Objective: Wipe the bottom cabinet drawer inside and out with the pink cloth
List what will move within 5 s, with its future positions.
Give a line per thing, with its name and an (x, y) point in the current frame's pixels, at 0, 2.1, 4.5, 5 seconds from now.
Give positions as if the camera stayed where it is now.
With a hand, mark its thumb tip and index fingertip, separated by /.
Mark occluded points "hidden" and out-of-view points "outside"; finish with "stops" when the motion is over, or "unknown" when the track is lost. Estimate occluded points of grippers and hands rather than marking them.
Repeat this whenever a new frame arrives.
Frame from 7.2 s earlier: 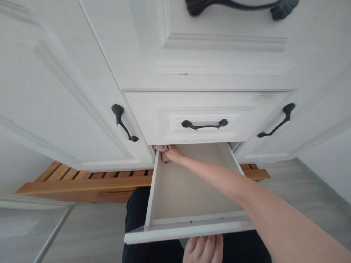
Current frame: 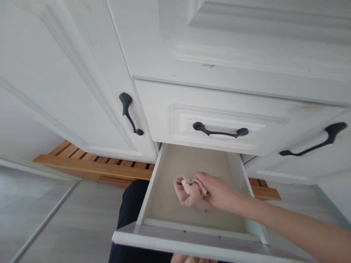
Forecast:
white drawer with black handle: (200, 216) (200, 201) hidden (198, 178)
pink patterned cloth: (190, 193) (137, 232) hidden (205, 231)
left hand: (208, 240)/(210, 242) (211, 256)/(211, 258) unknown
right hand: (198, 195)/(198, 189) (157, 232)/(142, 229) unknown

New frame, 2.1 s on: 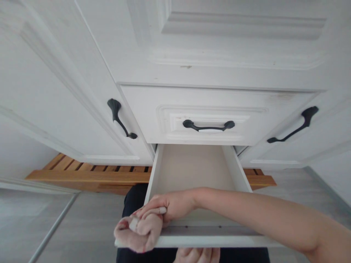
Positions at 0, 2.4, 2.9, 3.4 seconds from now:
white drawer with black handle: (197, 194) hidden (190, 171) (188, 171)
pink patterned cloth: (139, 230) hidden (202, 219) (161, 148)

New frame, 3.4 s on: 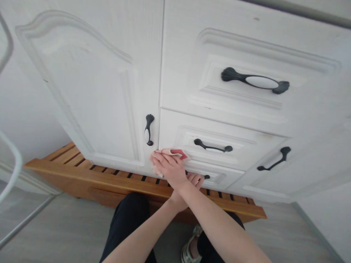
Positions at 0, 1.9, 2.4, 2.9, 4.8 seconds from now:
pink patterned cloth: (170, 158) (177, 173) (218, 182) (180, 171) (209, 199)
left hand: (198, 191)/(203, 181) (172, 259)/(172, 249) (168, 262)/(170, 251) outside/(171, 253) outside/(169, 251)
right hand: (160, 167)/(151, 160) (179, 178)/(173, 173) (223, 187)/(218, 179) (182, 178)/(176, 171) (218, 206)/(212, 199)

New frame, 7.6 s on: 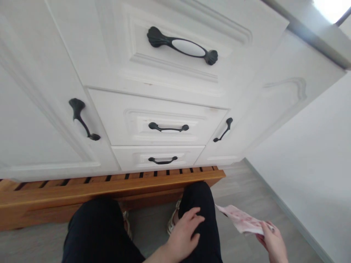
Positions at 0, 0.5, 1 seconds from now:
pink patterned cloth: hidden (270, 237) (253, 230)
left hand: (193, 239)/(204, 222) (267, 251)/(267, 233) (292, 257)/(288, 237)

